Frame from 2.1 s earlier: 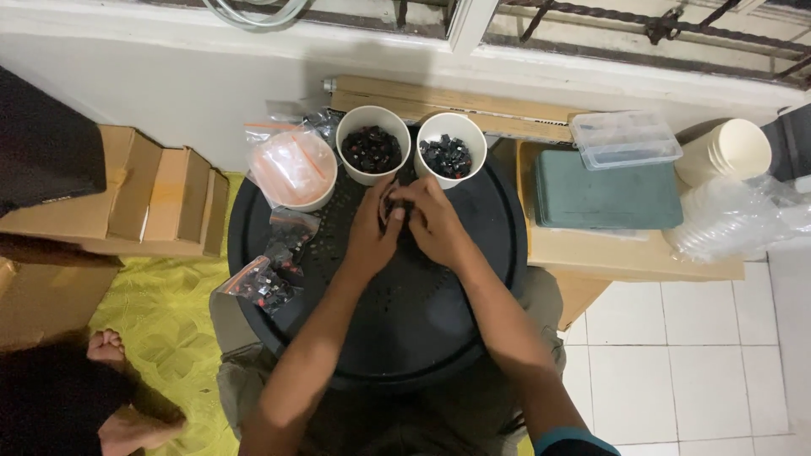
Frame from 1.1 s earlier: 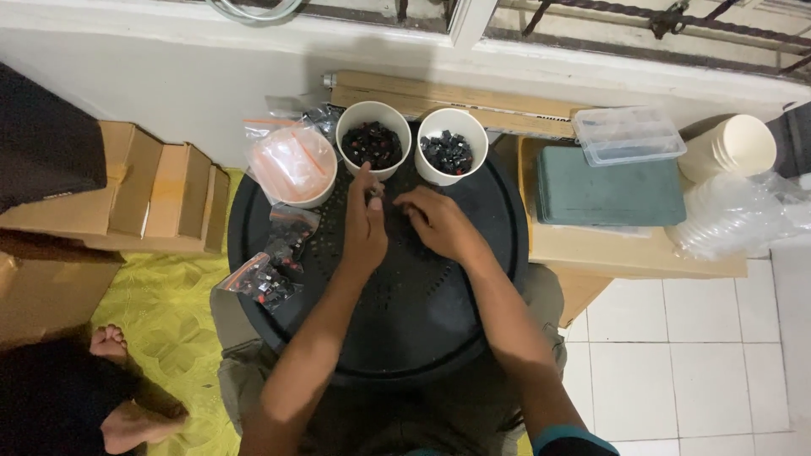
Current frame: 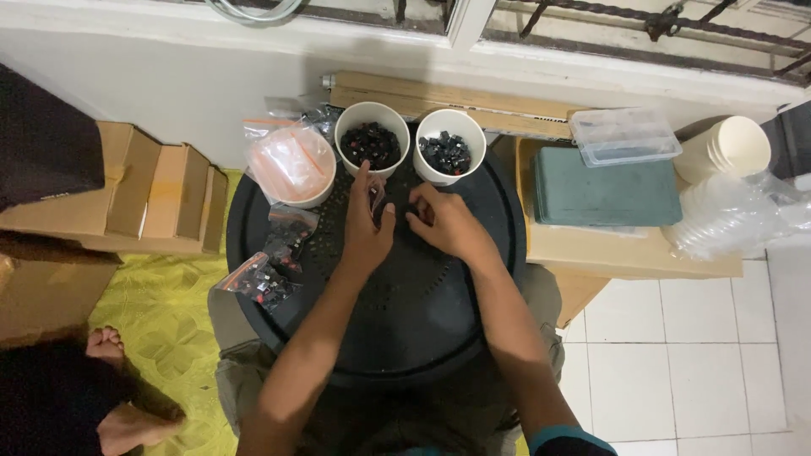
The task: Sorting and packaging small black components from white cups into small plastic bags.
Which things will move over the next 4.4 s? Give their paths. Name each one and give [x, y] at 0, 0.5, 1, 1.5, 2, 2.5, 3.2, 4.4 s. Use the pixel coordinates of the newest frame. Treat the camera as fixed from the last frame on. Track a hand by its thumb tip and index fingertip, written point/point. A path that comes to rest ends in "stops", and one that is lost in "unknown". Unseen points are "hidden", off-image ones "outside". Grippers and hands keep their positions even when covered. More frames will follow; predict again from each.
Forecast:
small black components: [416, 209] [422, 197] stops
left hand: [389, 203]/[363, 162] [383, 203]/[367, 164] [396, 208]/[372, 164] [391, 209]/[384, 173] [392, 207]/[385, 167] [405, 214]/[389, 169] stops
right hand: [409, 217]/[410, 201] [420, 203]/[413, 188] [422, 197]/[411, 190] [423, 195]/[410, 189] [415, 198]/[412, 186] [419, 197]/[423, 181] [426, 196]/[416, 189] [422, 203]/[421, 191]

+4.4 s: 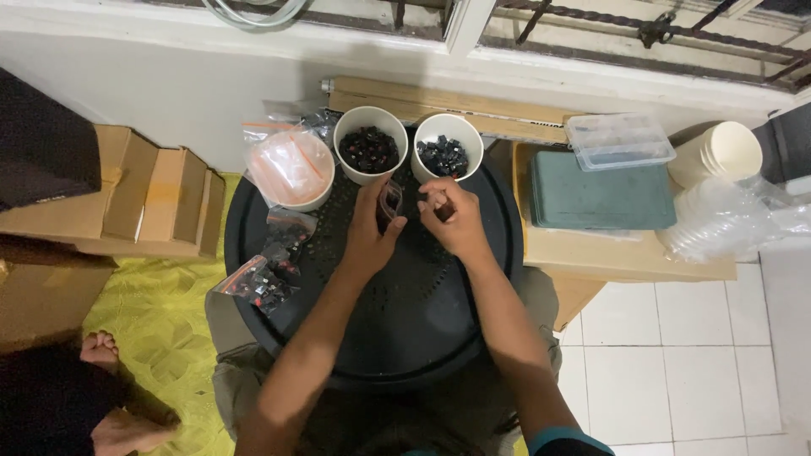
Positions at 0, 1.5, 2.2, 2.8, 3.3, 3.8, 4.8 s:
small black components: [423, 196] [428, 196] [416, 199] [408, 196] [398, 204] hidden hidden
right hand: [421, 204]/[420, 193] [423, 200]/[428, 193] [415, 202]/[412, 193] [413, 202]/[418, 184] [397, 206]/[398, 197] [413, 203]/[398, 198] [384, 224]/[381, 214]

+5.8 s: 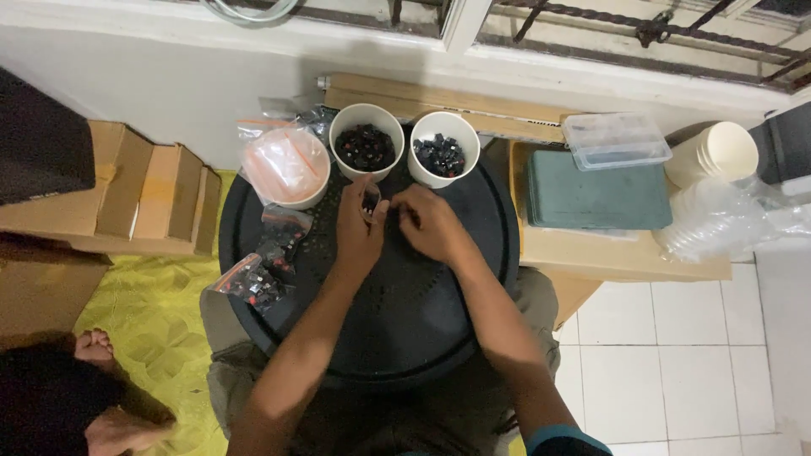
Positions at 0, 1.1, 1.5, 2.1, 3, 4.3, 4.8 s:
small clear zip bag with black components: [370, 203] [377, 206] [381, 207] [382, 212] stops
small black components: hidden [408, 199] [416, 190] [407, 197] [390, 209] hidden hidden
left hand: [382, 201]/[368, 173] [395, 207]/[378, 175] [401, 211]/[383, 176] [404, 213]/[386, 193] [401, 215]/[387, 193] stops
right hand: [400, 211]/[389, 201] [404, 206]/[400, 190] [413, 195]/[414, 182] [406, 196]/[400, 188] [390, 209]/[389, 200] [404, 217]/[382, 211] [401, 215]/[386, 207]

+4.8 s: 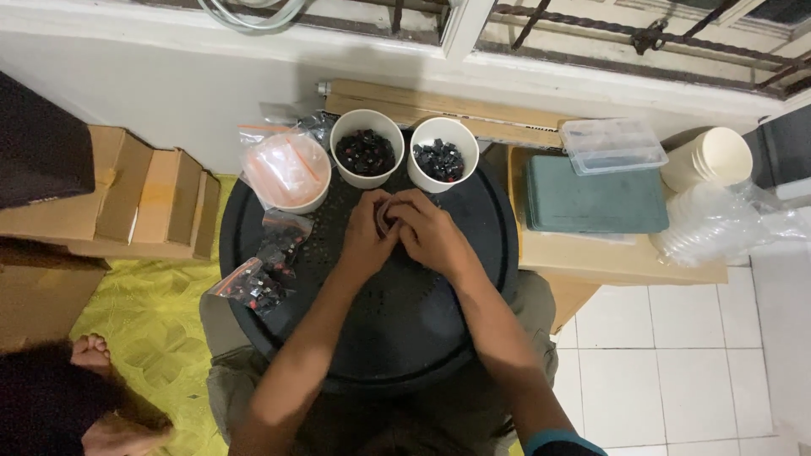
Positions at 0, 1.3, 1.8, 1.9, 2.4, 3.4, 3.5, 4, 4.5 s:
small black components: hidden hidden hidden hidden [412, 205] [413, 201] [412, 204] [404, 206] [394, 208]
right hand: [403, 219]/[388, 211] [404, 232]/[412, 203] [407, 221]/[414, 212] [411, 219]/[415, 207] [414, 211]/[401, 198] [408, 208]/[411, 193] [406, 208]/[409, 198] [399, 211]/[397, 200] [396, 212]/[391, 192]

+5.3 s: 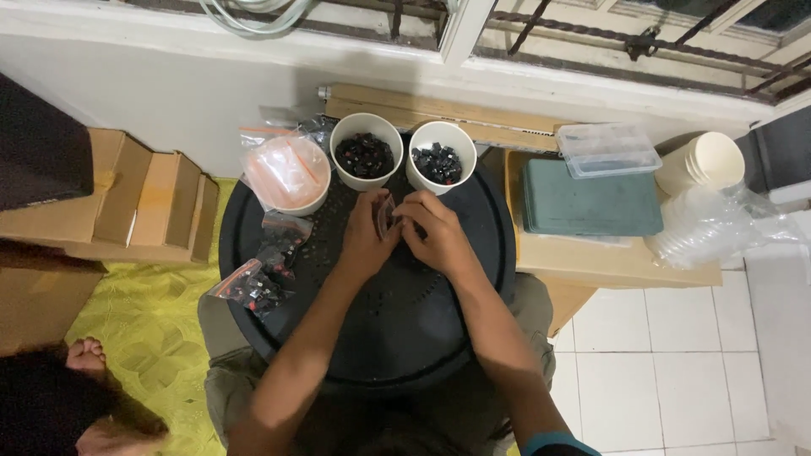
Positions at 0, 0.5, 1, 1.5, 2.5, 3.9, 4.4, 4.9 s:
small black components: hidden hidden hidden hidden hidden hidden [439, 161] [424, 211]
right hand: [403, 216]/[393, 210] [407, 221]/[396, 208] [381, 242]/[389, 211] [409, 216]/[392, 200] [426, 166]/[427, 149] [429, 156]/[432, 154] [442, 164]/[444, 157] [426, 217]/[421, 209]

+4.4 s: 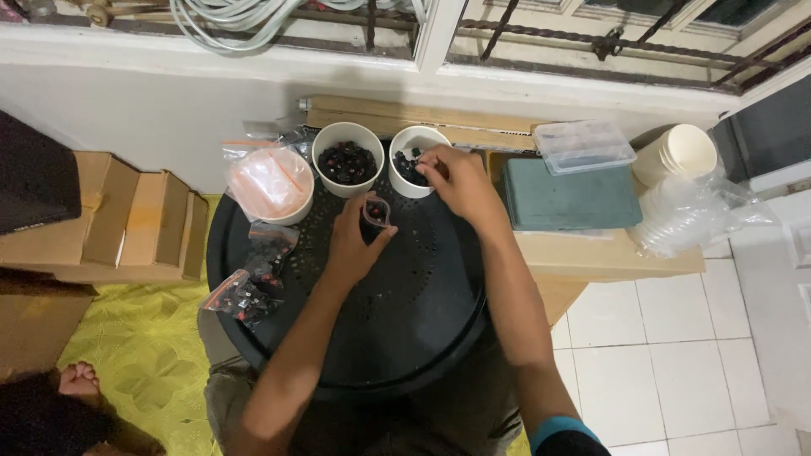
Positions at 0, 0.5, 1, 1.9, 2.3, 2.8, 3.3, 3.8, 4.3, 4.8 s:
small black components: [418, 165] [408, 215] [411, 221] [409, 218] [410, 210] [398, 217] [386, 219] hidden hidden hidden
right hand: [421, 168]/[423, 160] [410, 221]/[404, 213] [409, 230]/[410, 212] [401, 221]/[407, 212] [406, 213]/[407, 207] [400, 219]/[394, 209] [391, 225]/[388, 218] [390, 236]/[390, 226] stops

